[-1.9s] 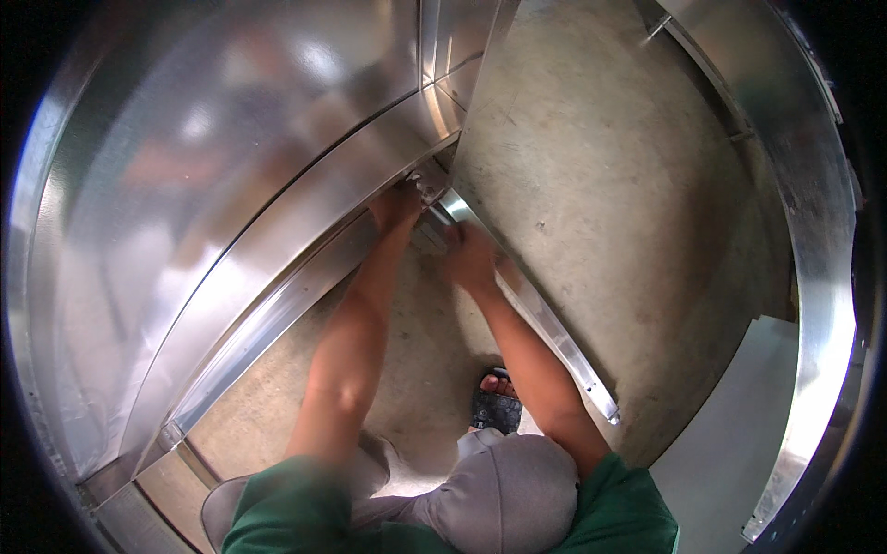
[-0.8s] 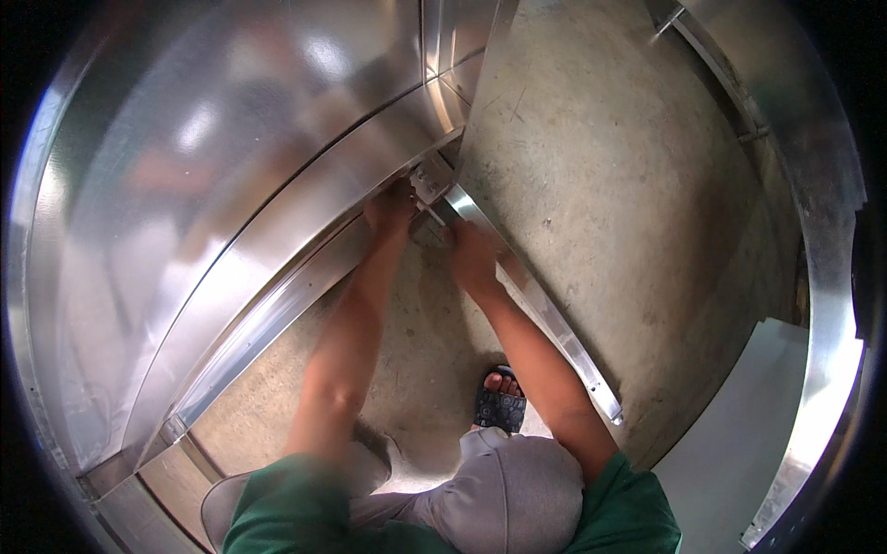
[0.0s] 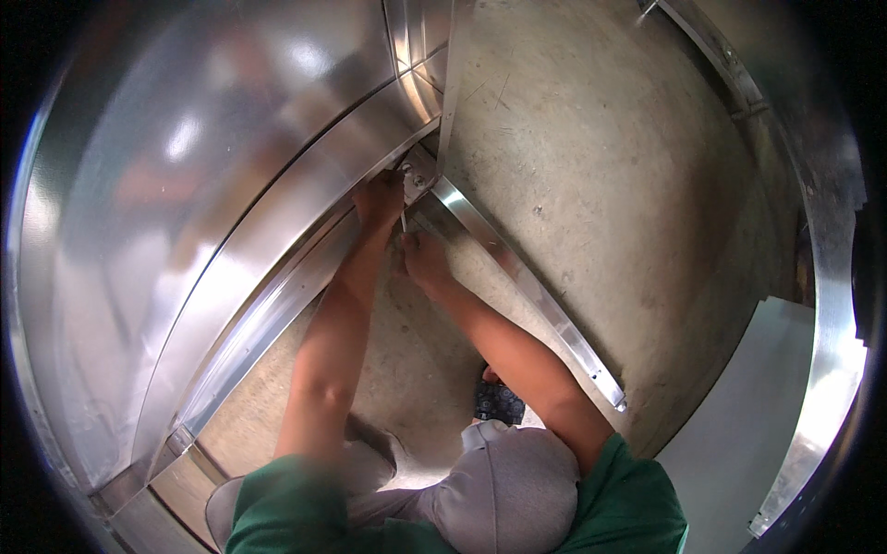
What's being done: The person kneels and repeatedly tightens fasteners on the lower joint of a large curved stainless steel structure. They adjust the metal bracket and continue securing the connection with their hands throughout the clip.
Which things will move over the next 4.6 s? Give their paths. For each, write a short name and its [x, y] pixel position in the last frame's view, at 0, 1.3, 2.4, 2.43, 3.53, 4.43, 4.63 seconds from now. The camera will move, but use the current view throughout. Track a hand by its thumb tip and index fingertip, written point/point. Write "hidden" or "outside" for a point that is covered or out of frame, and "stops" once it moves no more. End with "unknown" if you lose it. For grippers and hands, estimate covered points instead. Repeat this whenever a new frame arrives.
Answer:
small silver wrench: [403, 222] [422, 201] [425, 206] [425, 194] [424, 215] [408, 221] [407, 221]
right hand: [404, 233]/[401, 249] [442, 210]/[444, 215] [435, 206]/[440, 212] [440, 194]/[446, 200] [446, 226]/[435, 230] [417, 237]/[406, 250] [415, 238]/[405, 251]

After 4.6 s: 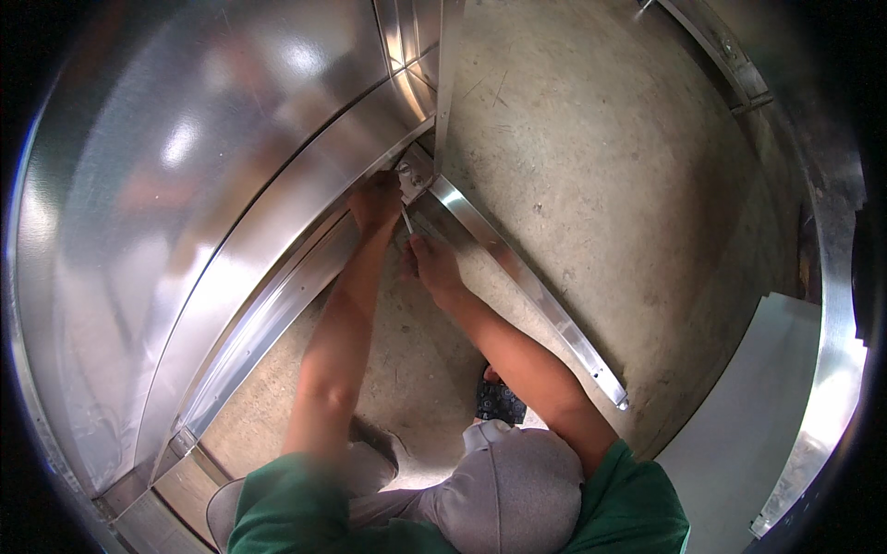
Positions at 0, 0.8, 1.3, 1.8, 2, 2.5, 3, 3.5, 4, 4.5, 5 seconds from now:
small silver wrench: [406, 220] [427, 203] [404, 225] [404, 223] [419, 214] [427, 199] [427, 180] [428, 168] [389, 209] [379, 209] [377, 206]
left hand: [392, 170]/[393, 182] [392, 172]/[393, 177] [390, 170]/[388, 175] [393, 173]/[390, 180] [395, 173]/[389, 182] [393, 174]/[380, 176] [391, 169]/[393, 174] [391, 159]/[398, 164] [370, 218]/[373, 216] [365, 214]/[369, 219] [356, 198]/[362, 204]
right hand: [415, 237]/[404, 251] [444, 210]/[438, 231] [408, 240]/[403, 261] [408, 238]/[400, 257] [433, 224]/[424, 244] [451, 206]/[442, 231] [451, 166]/[449, 192] [452, 162]/[450, 187] [416, 199]/[404, 202] [399, 194]/[387, 197] [401, 192]/[394, 196]

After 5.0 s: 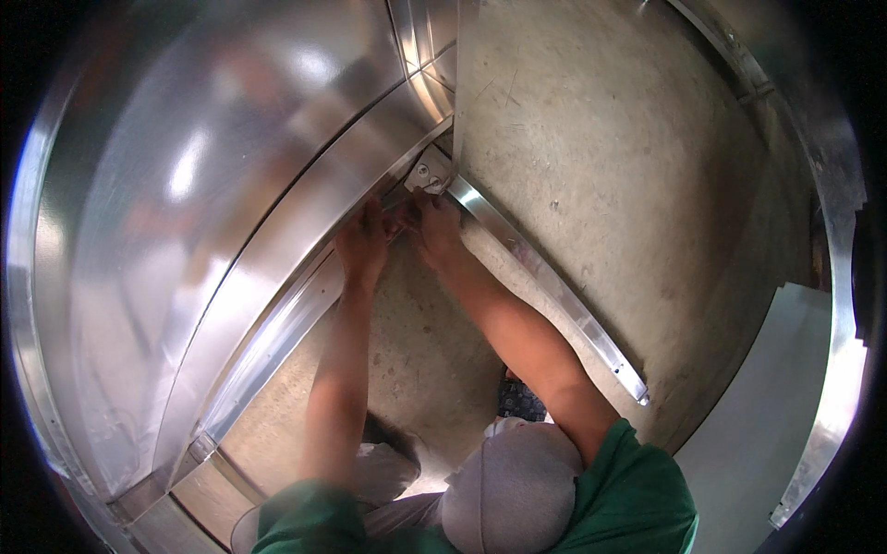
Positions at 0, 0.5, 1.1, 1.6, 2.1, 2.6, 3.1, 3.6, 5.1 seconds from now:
small silver wrench: [395, 208] [389, 204] [391, 208] [389, 209] hidden hidden hidden hidden [424, 188]
left hand: [374, 200]/[380, 206] [376, 195]/[370, 191] [384, 220]/[388, 197] [383, 211]/[388, 195] [369, 224]/[365, 202] [367, 236]/[362, 232] [370, 247]/[371, 243] [359, 238]/[362, 236] [389, 213]/[391, 202]
right hand: [419, 194]/[411, 197] [395, 212]/[391, 194] [394, 214]/[391, 207] [396, 218]/[393, 208] [375, 219]/[374, 196] [363, 222]/[366, 201] [377, 226]/[367, 217] [365, 237]/[367, 228] [430, 196]/[432, 186]

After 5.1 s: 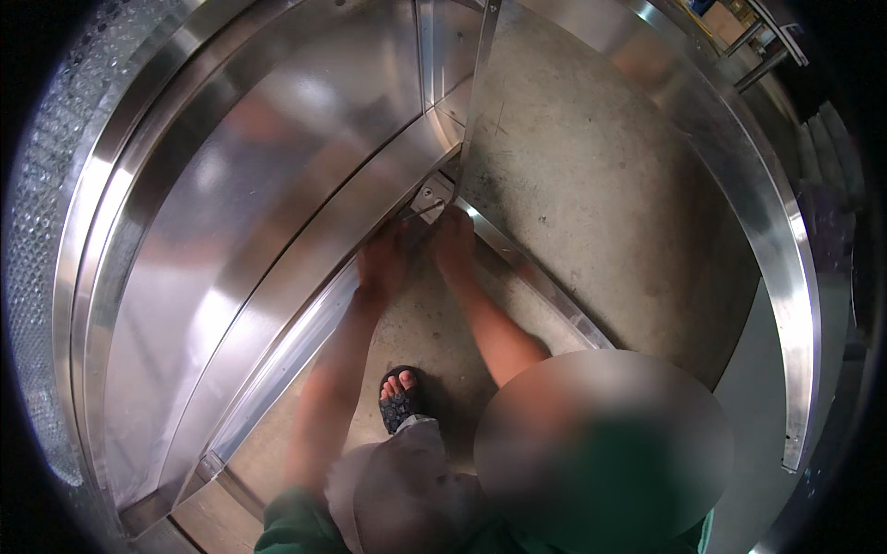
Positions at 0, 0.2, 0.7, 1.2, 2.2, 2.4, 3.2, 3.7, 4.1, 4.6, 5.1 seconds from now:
small silver wrench: [428, 209] [419, 214] [413, 221] [410, 213] [411, 218] [415, 222] [430, 237] [429, 242] hidden hidden hidden
left hand: [401, 231]/[401, 221] [400, 229]/[398, 220] [402, 232]/[397, 234] [400, 216]/[393, 226] [400, 234]/[395, 240] [392, 249]/[392, 246] [425, 207]/[427, 217] [429, 204]/[425, 214] [431, 205]/[422, 213] [440, 230]/[437, 233] [452, 226]/[451, 232]
right hand: [434, 216]/[434, 207] [436, 213]/[416, 211] [431, 210]/[418, 209] [428, 205]/[414, 202] [420, 206]/[409, 209] [440, 218]/[442, 221] [434, 252]/[436, 255] [430, 250]/[429, 254] [409, 248]/[399, 253] [451, 262]/[453, 266] [473, 256]/[480, 258]

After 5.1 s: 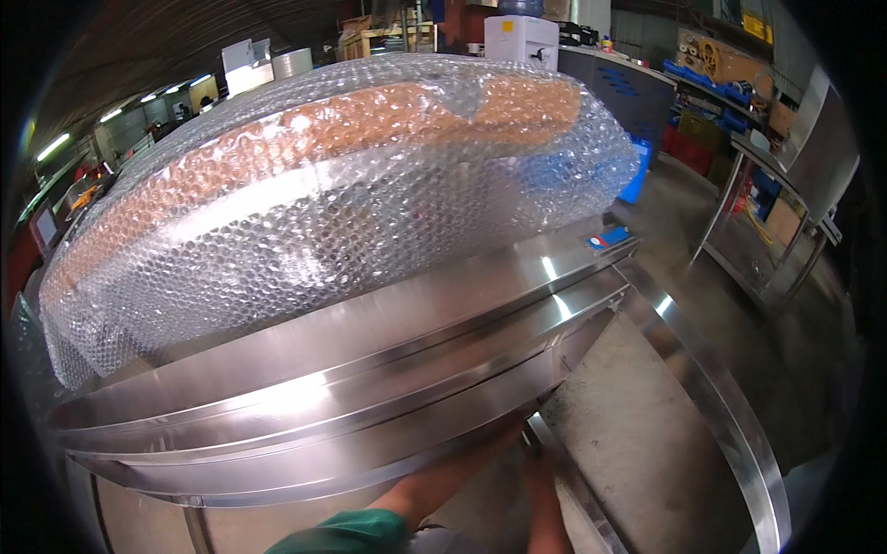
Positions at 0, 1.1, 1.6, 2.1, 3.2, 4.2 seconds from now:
small silver wrench: hidden [522, 411] [493, 435] [494, 435] [508, 431] [501, 433]
left hand: [520, 421]/[517, 426] [503, 397]/[503, 405] [500, 404]/[496, 404] [509, 405]/[505, 404] [506, 402]/[499, 407] [503, 407]/[499, 414]
right hand: [530, 448]/[533, 451] [536, 419]/[535, 426] [493, 447]/[491, 454] [492, 446]/[488, 454] [514, 445]/[513, 453] [505, 448]/[501, 456]

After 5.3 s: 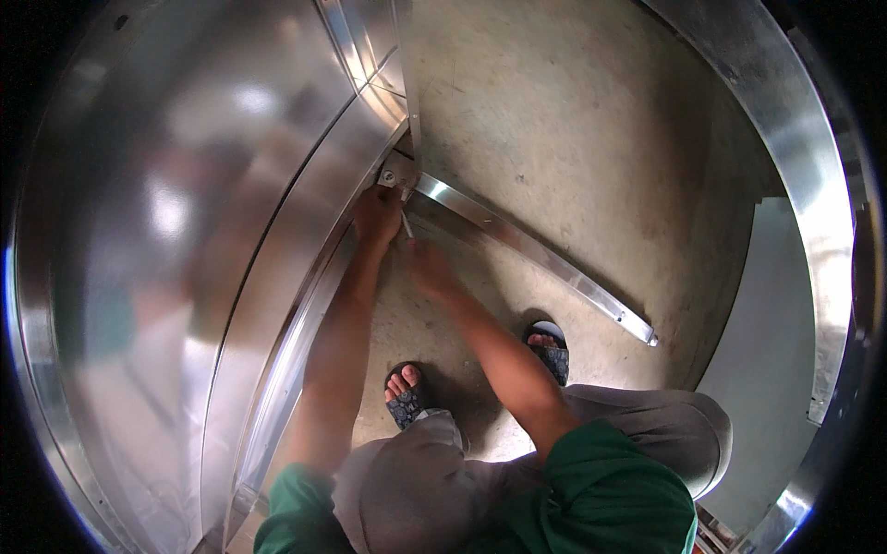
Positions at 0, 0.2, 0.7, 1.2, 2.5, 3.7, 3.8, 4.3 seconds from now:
small silver wrench: [406, 226] [421, 204] [408, 224] [408, 230] [417, 183] [406, 239] [401, 240] [414, 232]
right hand: [408, 242]/[414, 256] [435, 208]/[445, 217] [420, 238]/[428, 245] [417, 245]/[421, 252] [439, 180]/[448, 180] [410, 249]/[414, 257] [401, 249]/[401, 260] [418, 237]/[417, 248]

